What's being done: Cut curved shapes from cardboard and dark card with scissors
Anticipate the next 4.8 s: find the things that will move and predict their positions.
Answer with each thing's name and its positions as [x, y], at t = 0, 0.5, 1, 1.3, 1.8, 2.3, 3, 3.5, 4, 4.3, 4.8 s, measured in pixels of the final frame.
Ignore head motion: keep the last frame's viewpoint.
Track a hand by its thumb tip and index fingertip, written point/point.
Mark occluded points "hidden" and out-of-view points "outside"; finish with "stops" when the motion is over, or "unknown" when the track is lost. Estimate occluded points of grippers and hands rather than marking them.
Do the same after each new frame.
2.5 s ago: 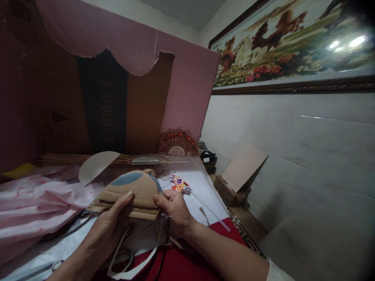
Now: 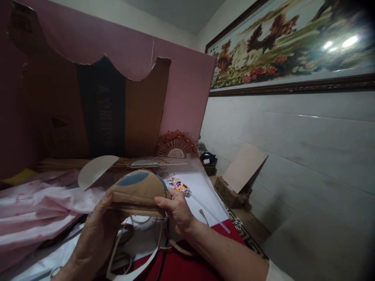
semicircular cardboard stack with blue patch: [136, 192] [138, 191] [135, 190] [128, 197] [125, 198] [127, 198] [128, 198] [128, 198] [131, 197] [135, 191] [127, 198]
left hand: [118, 189]/[127, 181] [120, 192]/[123, 184] [125, 191]/[129, 186] [138, 202]/[139, 202] [137, 200]/[137, 204] [137, 203]/[139, 203] [134, 198]/[137, 193] [134, 199]/[136, 192] [136, 199]/[142, 195] [141, 203]/[144, 209] [135, 200]/[137, 196]
right hand: [155, 201]/[158, 201] [155, 200]/[158, 198] [155, 199]/[157, 197] [149, 205]/[149, 200] [151, 202]/[152, 203] [151, 204]/[150, 202] [152, 203]/[155, 207] [152, 202]/[154, 206] [154, 199]/[157, 203] [157, 196]/[159, 200] [151, 204]/[152, 203]

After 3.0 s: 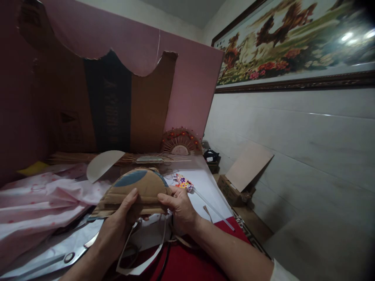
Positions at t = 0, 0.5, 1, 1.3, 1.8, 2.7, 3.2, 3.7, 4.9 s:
semicircular cardboard stack with blue patch: [135, 191] [135, 192] [138, 190] [141, 185] [134, 191] [132, 191] [126, 189] [78, 172] [66, 173]
curved white paper offcut: [139, 269] [139, 269] [139, 269] [139, 269] [139, 269] [139, 269] [139, 269] [136, 269] [102, 247]
left hand: [140, 192]/[143, 188] [140, 192]/[142, 186] [142, 192]/[147, 190] [148, 196]/[150, 203] [141, 194]/[143, 190] [140, 196]/[139, 190] [136, 190]/[132, 184] [92, 170]/[84, 168] [82, 170]/[73, 166]
right hand: [158, 197]/[161, 201] [158, 196]/[160, 200] [160, 193]/[162, 197] [163, 190]/[164, 194] [157, 198]/[157, 198] [154, 199]/[156, 201] [156, 195]/[155, 200] [122, 249]/[130, 236] [134, 212]/[130, 211]

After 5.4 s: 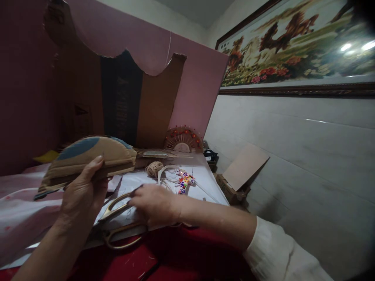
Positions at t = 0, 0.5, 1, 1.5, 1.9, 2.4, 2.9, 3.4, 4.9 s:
semicircular cardboard stack with blue patch: [92, 159] [93, 160] [93, 158] [120, 168] [130, 173] [139, 178] [142, 178] stops
large gold-handled scissors: [96, 231] [99, 230] [134, 210] [198, 171] [181, 160] [181, 166] [180, 165] [177, 171] [182, 170]
left hand: [104, 158]/[97, 154] [105, 158]/[98, 153] [106, 158]/[100, 154] [132, 171]/[126, 167] [139, 177]/[134, 172] [145, 180]/[146, 175] [142, 177]/[141, 167] [141, 176]/[140, 170] [142, 179]/[141, 171]
right hand: [140, 212]/[136, 205] [122, 231]/[122, 222] [160, 207]/[142, 196] [197, 186]/[189, 180] [169, 173]/[173, 170] [163, 183]/[171, 176] [163, 181]/[170, 176] [161, 188]/[169, 175] [164, 187]/[173, 178]

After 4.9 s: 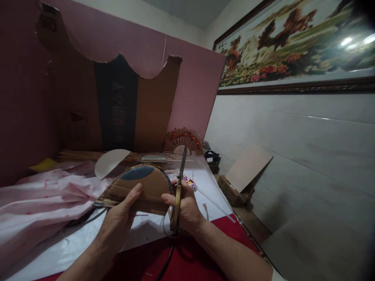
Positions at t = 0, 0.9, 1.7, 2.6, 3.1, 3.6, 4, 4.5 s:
semicircular cardboard stack with blue patch: [139, 188] [147, 184] [135, 189] [109, 178] [107, 179] [105, 180] [107, 180] [111, 185]
large gold-handled scissors: [180, 177] [185, 175] [179, 182] [159, 209] [157, 202] stops
left hand: [139, 187]/[137, 178] [121, 177]/[134, 169] [143, 190]/[140, 179] [117, 177]/[110, 163] [116, 175]/[111, 164] [113, 175]/[108, 166] [116, 176]/[111, 165] [118, 181]/[113, 168]
right hand: [162, 196]/[171, 186] [168, 192]/[179, 183] [158, 200]/[169, 188] [143, 256]/[152, 222] [141, 245]/[148, 207] [144, 242]/[147, 218] [139, 244]/[151, 224] [143, 241]/[152, 221]

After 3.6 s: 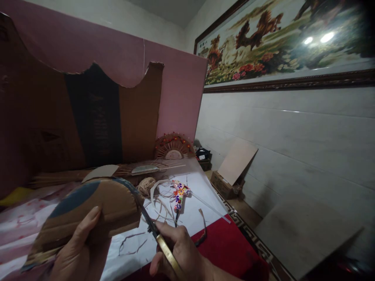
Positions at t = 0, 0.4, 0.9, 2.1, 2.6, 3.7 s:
semicircular cardboard stack with blue patch: [92, 213] [94, 212] [100, 216] [110, 219] [113, 220] [121, 223]
large gold-handled scissors: [152, 226] [152, 228] [154, 225] [162, 218] [166, 219] [167, 217]
left hand: [101, 206]/[94, 196] [104, 206]/[97, 194] [107, 210]/[101, 196] [116, 223]/[110, 214] [121, 224]/[111, 215] [131, 225]/[123, 218]
right hand: [142, 280]/[144, 244] outside/[148, 250] [141, 278]/[150, 246] [151, 271]/[163, 235] [159, 277]/[176, 242] [163, 268]/[173, 233]

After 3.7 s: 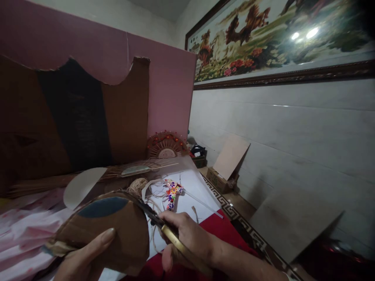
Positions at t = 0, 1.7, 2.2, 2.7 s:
semicircular cardboard stack with blue patch: [105, 230] [108, 240] [111, 247] [115, 252]
large gold-handled scissors: [155, 219] [160, 225] [162, 225] [165, 228]
left hand: [116, 231]/[108, 225] [121, 245]/[118, 209] [124, 246]/[124, 213] [126, 263]/[122, 213]
right hand: [149, 274]/[162, 235] [161, 275]/[168, 246] [163, 272]/[169, 241] [175, 277]/[175, 243]

